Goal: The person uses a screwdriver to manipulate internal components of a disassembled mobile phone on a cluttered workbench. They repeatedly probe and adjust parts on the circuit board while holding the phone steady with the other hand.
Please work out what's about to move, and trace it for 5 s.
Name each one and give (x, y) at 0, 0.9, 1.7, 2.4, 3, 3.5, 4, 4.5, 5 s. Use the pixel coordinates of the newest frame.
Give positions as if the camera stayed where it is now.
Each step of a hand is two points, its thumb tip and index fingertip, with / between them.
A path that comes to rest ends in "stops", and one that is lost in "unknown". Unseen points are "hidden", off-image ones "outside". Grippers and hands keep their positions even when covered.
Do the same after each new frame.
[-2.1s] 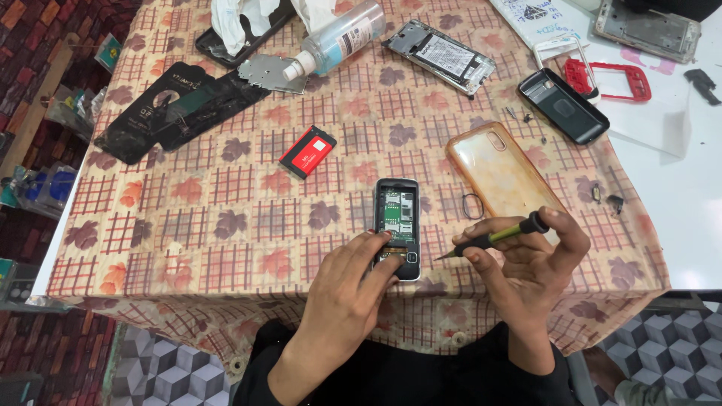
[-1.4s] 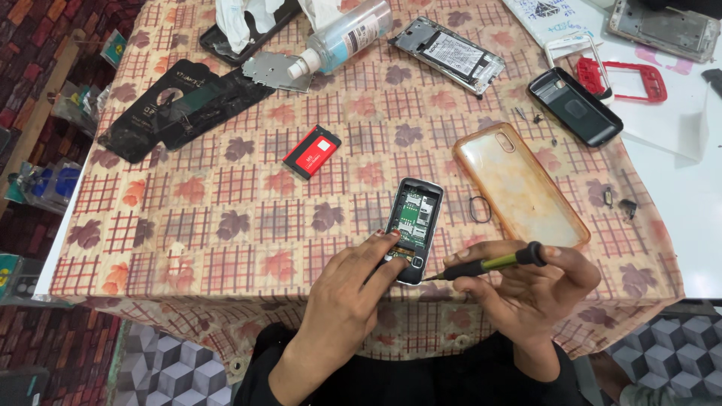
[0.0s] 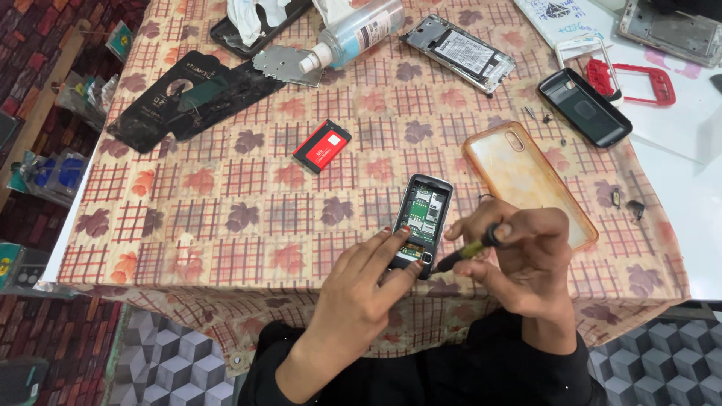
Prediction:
black and yellow-green precision screwdriver: (465, 251) (463, 250) (566, 206) (589, 194) (593, 195) (580, 191) (591, 196) (585, 202) (589, 201)
right hand: (458, 266)/(505, 228) (462, 264)/(499, 219) (549, 210)/(632, 209) (572, 200)/(650, 195) (576, 203)/(655, 199) (564, 198)/(641, 189) (572, 210)/(661, 200) (558, 206)/(647, 203) (562, 206)/(652, 205)

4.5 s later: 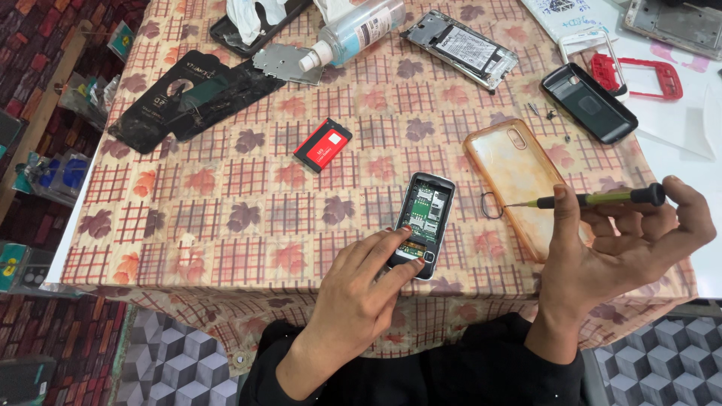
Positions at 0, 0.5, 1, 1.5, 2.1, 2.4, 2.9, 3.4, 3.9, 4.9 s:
black mobile phone with exposed green circuit board: (423, 226) (423, 226) (423, 226) (424, 226) (424, 226) (423, 226) (423, 227) (424, 227) (405, 221) (405, 224)
black and yellow-green precision screwdriver: (587, 200) (590, 199) (545, 201) (587, 190) (598, 198) (610, 199) (606, 215) (567, 208) (536, 215) (497, 216)
left hand: (399, 283)/(414, 264) (399, 284)/(414, 264) (399, 284)/(414, 264) (399, 285)/(416, 264) (399, 286)/(415, 263) (399, 286)/(416, 264) (402, 286)/(414, 265) (397, 289)/(437, 264) (392, 265)/(392, 223) (404, 278)/(414, 237)
right hand: (559, 204)/(649, 201) (563, 204)/(654, 203) (523, 195)/(564, 161) (573, 180)/(570, 180) (564, 183)/(577, 190) (574, 183)/(588, 191) (559, 216)/(572, 194) (526, 212)/(575, 187) (505, 223)/(586, 197) (495, 235)/(540, 198)

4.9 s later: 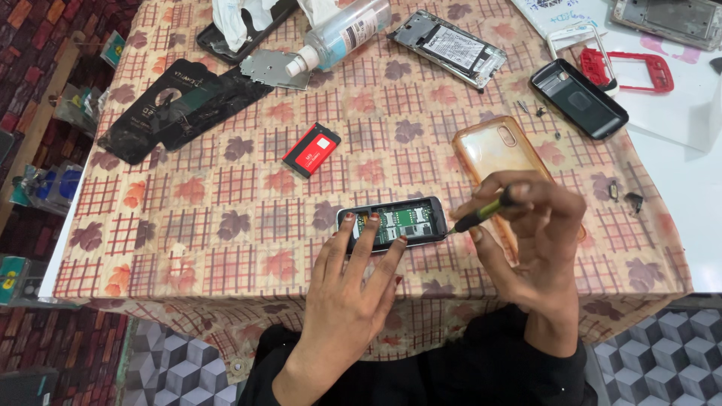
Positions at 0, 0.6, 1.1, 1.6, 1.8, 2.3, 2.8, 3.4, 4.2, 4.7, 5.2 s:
black mobile phone with exposed green circuit board: (391, 226) (391, 225) (390, 226) (391, 224) (391, 224) (391, 225) (391, 223) (392, 224) (403, 222) (410, 207) (422, 197)
black and yellow-green precision screwdriver: (479, 215) (489, 219) (486, 224) (488, 218) (487, 208) (506, 206) (558, 177) (605, 185) (518, 195) (508, 201) (490, 218)
left hand: (392, 280)/(400, 239) (391, 280)/(399, 239) (393, 272)/(397, 238) (427, 244)/(435, 226) (429, 241)/(434, 226) (428, 241)/(433, 228) (428, 240)/(432, 226) (426, 240)/(433, 226) (412, 266)/(415, 261) (417, 260)/(425, 244) (409, 255)/(430, 235)
right hand: (479, 235)/(520, 196) (476, 226)/(534, 199) (489, 235)/(530, 211) (471, 227)/(527, 197) (475, 233)/(524, 194) (491, 214)/(562, 184) (540, 177)/(574, 151) (554, 180)/(577, 174) (475, 216)/(577, 164) (477, 217)/(560, 176) (473, 228)/(542, 202)

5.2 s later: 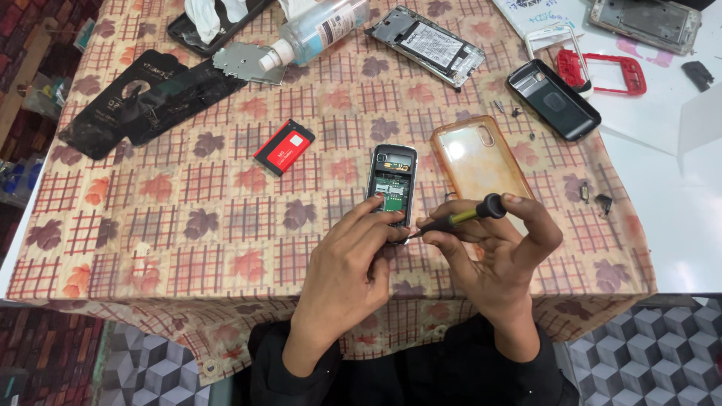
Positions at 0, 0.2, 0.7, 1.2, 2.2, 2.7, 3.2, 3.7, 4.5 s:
black and yellow-green precision screwdriver: (453, 219) (452, 220) (434, 208) (430, 224) (437, 228) (432, 217) (432, 222) (453, 214) (555, 185)
left hand: (376, 255)/(397, 235) (376, 255)/(395, 236) (378, 255)/(392, 240) (380, 248)/(395, 229) (388, 255)/(396, 235) (392, 252)/(397, 232) (392, 249)/(396, 231) stops
right hand: (439, 229)/(501, 204) (433, 229)/(495, 203) (427, 224)/(466, 177) (421, 242)/(452, 215) (438, 240)/(473, 216) (416, 234)/(465, 196) (425, 246)/(466, 204) (446, 228)/(499, 187) (536, 179)/(556, 182)

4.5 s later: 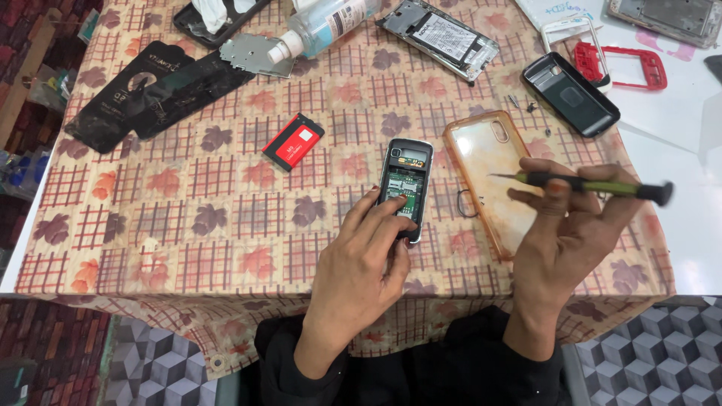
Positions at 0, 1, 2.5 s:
black and yellow-green precision screwdriver: (581, 185) (612, 204) (579, 202)
left hand: (400, 246)/(404, 225) (399, 246)/(403, 225) (404, 238)/(387, 230)
right hand: (560, 178)/(581, 181) (594, 196)/(616, 190) (563, 193)/(579, 196)

